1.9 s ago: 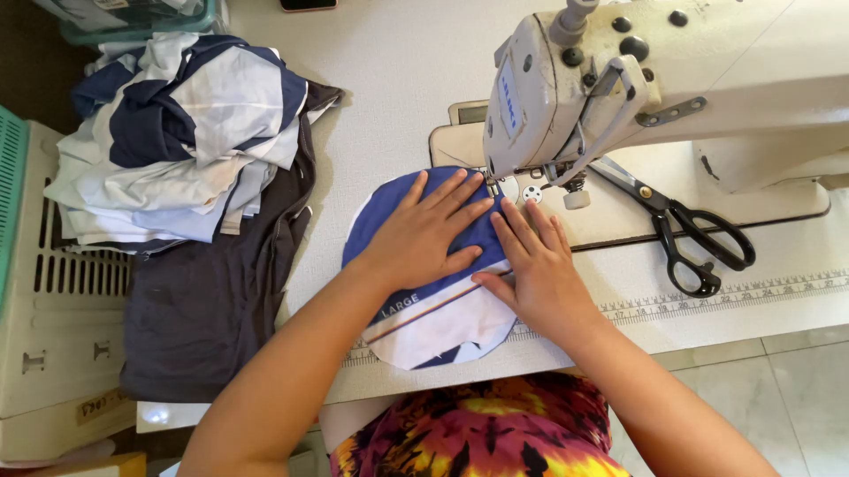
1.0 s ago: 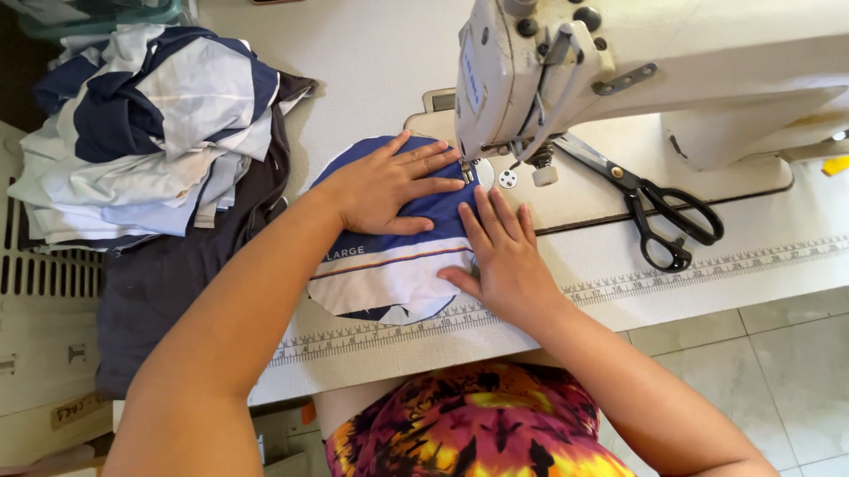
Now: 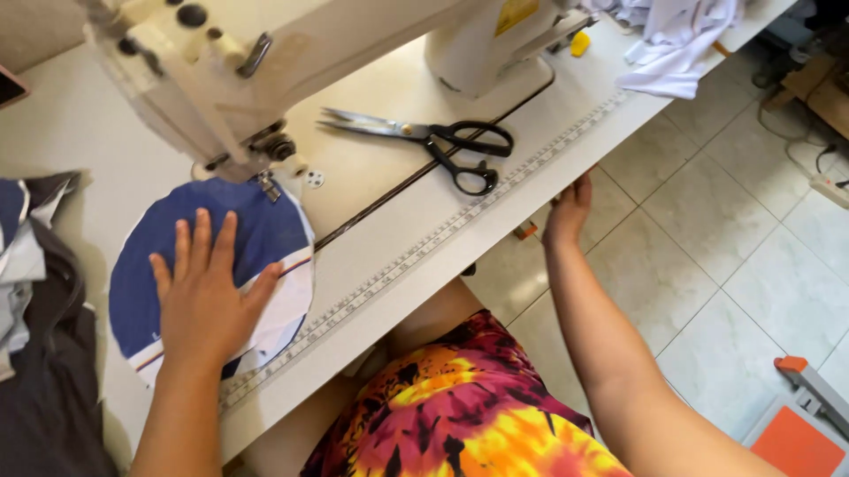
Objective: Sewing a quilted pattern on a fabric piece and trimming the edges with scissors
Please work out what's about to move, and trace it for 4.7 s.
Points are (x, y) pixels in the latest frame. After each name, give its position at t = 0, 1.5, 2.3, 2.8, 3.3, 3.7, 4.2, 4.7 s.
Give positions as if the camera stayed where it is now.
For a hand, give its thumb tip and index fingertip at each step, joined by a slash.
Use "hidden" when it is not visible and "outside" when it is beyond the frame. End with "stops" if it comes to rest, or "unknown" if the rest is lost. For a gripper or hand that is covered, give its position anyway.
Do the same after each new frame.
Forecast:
left hand: (275, 265)/(229, 215) (276, 269)/(230, 219) (277, 265)/(231, 214) (279, 264)/(229, 214) (280, 265)/(230, 215) (282, 265)/(232, 217) (282, 272)/(233, 220) (292, 273)/(234, 220)
right hand: (578, 185)/(589, 168) (605, 154)/(613, 142) (576, 100)/(575, 79) (585, 104)/(585, 75) outside outside unknown

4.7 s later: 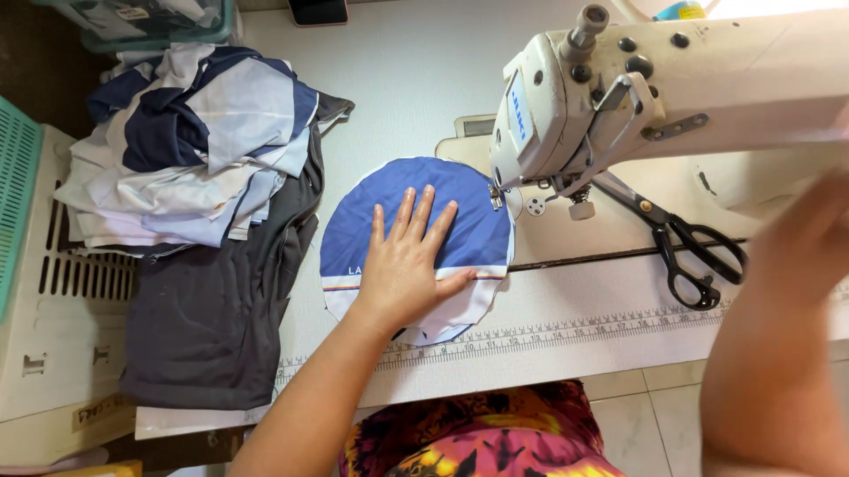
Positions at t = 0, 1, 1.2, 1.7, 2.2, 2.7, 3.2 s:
round blue and white fabric piece: (417, 250) (422, 253) (424, 251) (424, 252) (423, 251) (426, 250) (434, 254)
black-handled scissors: (666, 223) (667, 184) (677, 192) stops
left hand: (474, 272)/(455, 202) (499, 331)/(517, 271) (499, 314)/(514, 266) (418, 238)/(404, 191) (417, 239)/(403, 191) (420, 239)/(404, 191) (424, 247)/(403, 201)
right hand: (795, 145)/(793, 118) (637, 196)/(665, 169) (577, 249)/(576, 227) (473, 326)/(461, 302) (484, 331)/(467, 307) (488, 328)/(470, 304) (506, 325)/(487, 304)

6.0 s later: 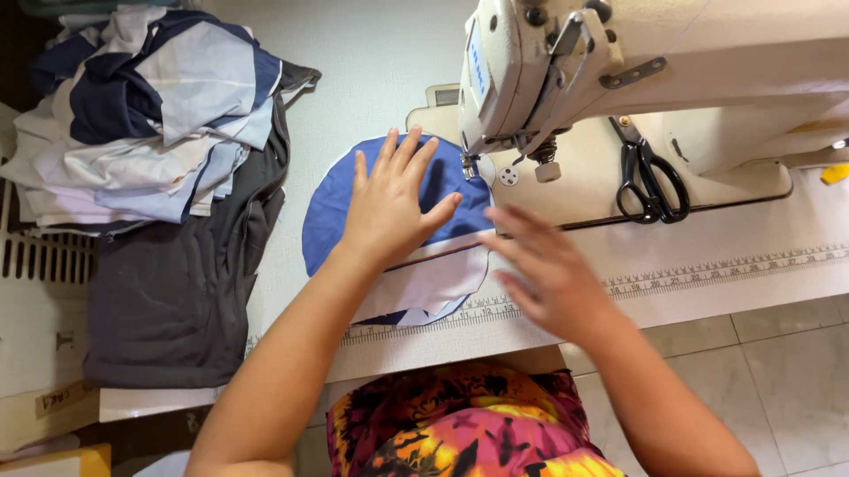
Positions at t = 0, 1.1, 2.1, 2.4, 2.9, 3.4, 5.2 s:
right hand: (500, 273)/(489, 235) (454, 309)/(466, 252) stops

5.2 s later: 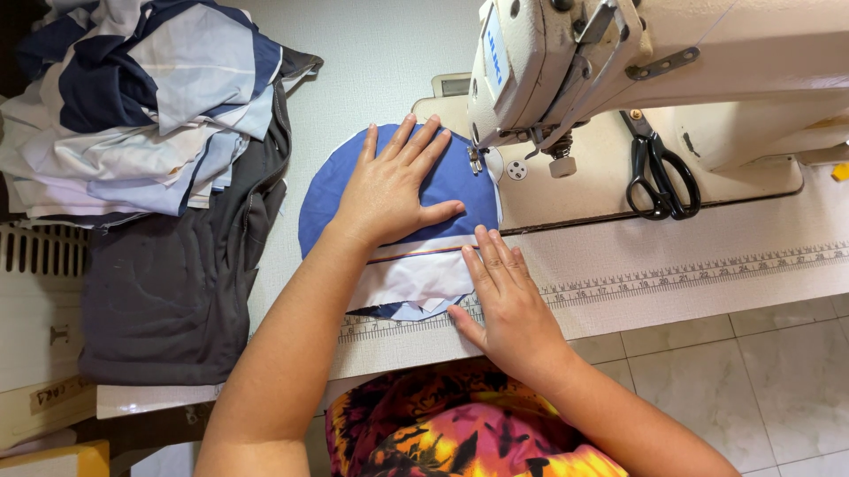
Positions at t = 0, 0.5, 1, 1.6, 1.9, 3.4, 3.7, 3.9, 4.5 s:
round blue and white fabric piece: (401, 223) (401, 223) (400, 223) (397, 219) (398, 213) (410, 197) (410, 191) stops
left hand: (466, 210)/(448, 136) (465, 210)/(448, 135) (464, 209)/(448, 134) (461, 200)/(437, 126) (453, 186)/(420, 117) (455, 195)/(455, 143) (467, 224)/(460, 149) (470, 219)/(455, 144) (472, 200)/(445, 134)
right hand: (449, 308)/(465, 247) (448, 308)/(464, 247) (448, 308)/(464, 247) (446, 308)/(466, 243) (461, 298)/(477, 224) (502, 165)/(503, 153) (487, 154)/(500, 135) (483, 137)/(493, 116) (495, 193)/(488, 165)

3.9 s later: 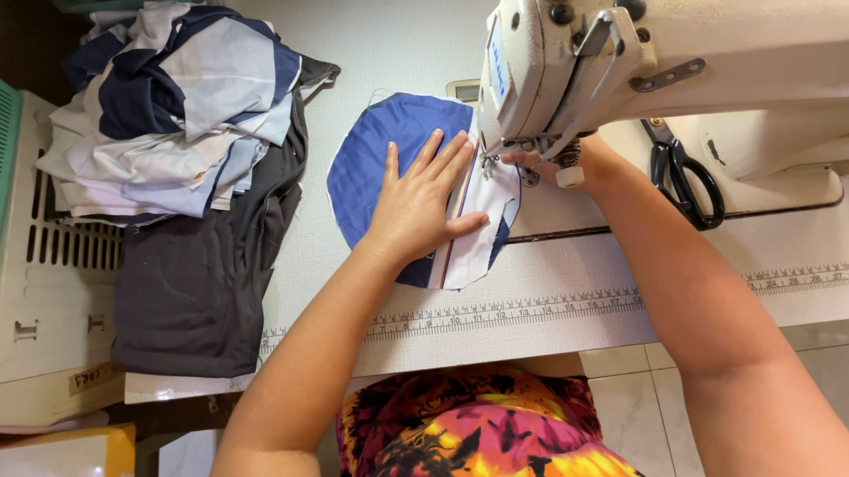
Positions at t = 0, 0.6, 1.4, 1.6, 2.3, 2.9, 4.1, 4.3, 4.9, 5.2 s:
left hand: (485, 220)/(471, 145) (487, 201)/(462, 136) (490, 212)/(465, 135) (493, 211)/(458, 133) (474, 208)/(466, 138) (488, 203)/(446, 136) (494, 226)/(443, 151) (487, 204)/(449, 135) (483, 209)/(440, 134) (478, 206)/(431, 132)
right hand: (500, 139)/(511, 118) (511, 195)/(504, 167) (509, 181)/(519, 161) (525, 169)/(530, 160) (526, 197)/(512, 169) (515, 195)/(525, 146) (507, 195)/(523, 156) (510, 190)/(525, 154) (508, 194)/(512, 162) (511, 188)/(516, 164)

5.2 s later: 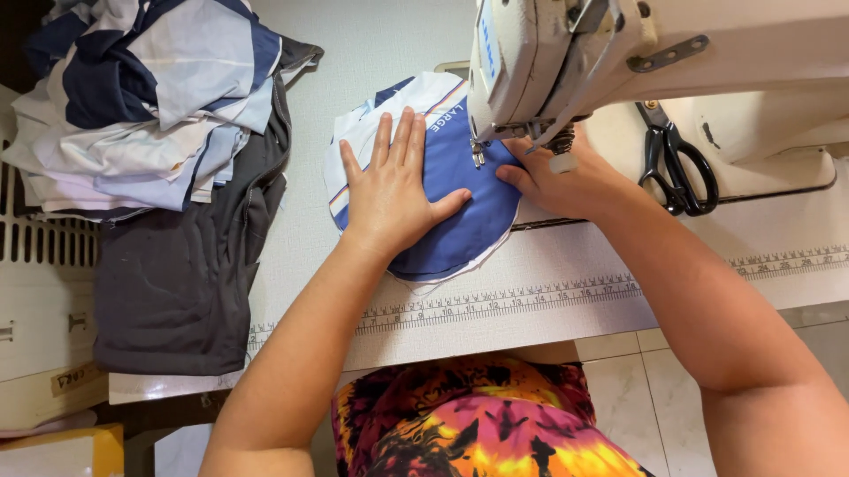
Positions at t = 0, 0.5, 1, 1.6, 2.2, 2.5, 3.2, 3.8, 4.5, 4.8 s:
round blue and white fabric piece: (423, 176) (419, 169) (417, 162) (412, 158) (410, 157) (409, 154) (405, 155) (399, 159) (397, 166) (402, 172)
left hand: (469, 194)/(419, 118) (465, 206)/(452, 128) (468, 193)/(440, 120) (468, 177)/(424, 114) (450, 171)/(433, 110) (449, 166)/(424, 108) (445, 159)/(402, 110) (454, 183)/(431, 122) (468, 190)/(433, 128) (456, 194)/(450, 129)
right hand: (503, 175)/(508, 150) (490, 202)/(498, 150) (495, 177)/(496, 149) (497, 188)/(496, 149) (493, 183)/(497, 144) (495, 181)/(496, 149) (497, 185)/(497, 145) (494, 222)/(494, 165) (506, 191)/(492, 167) (514, 169)/(496, 153)

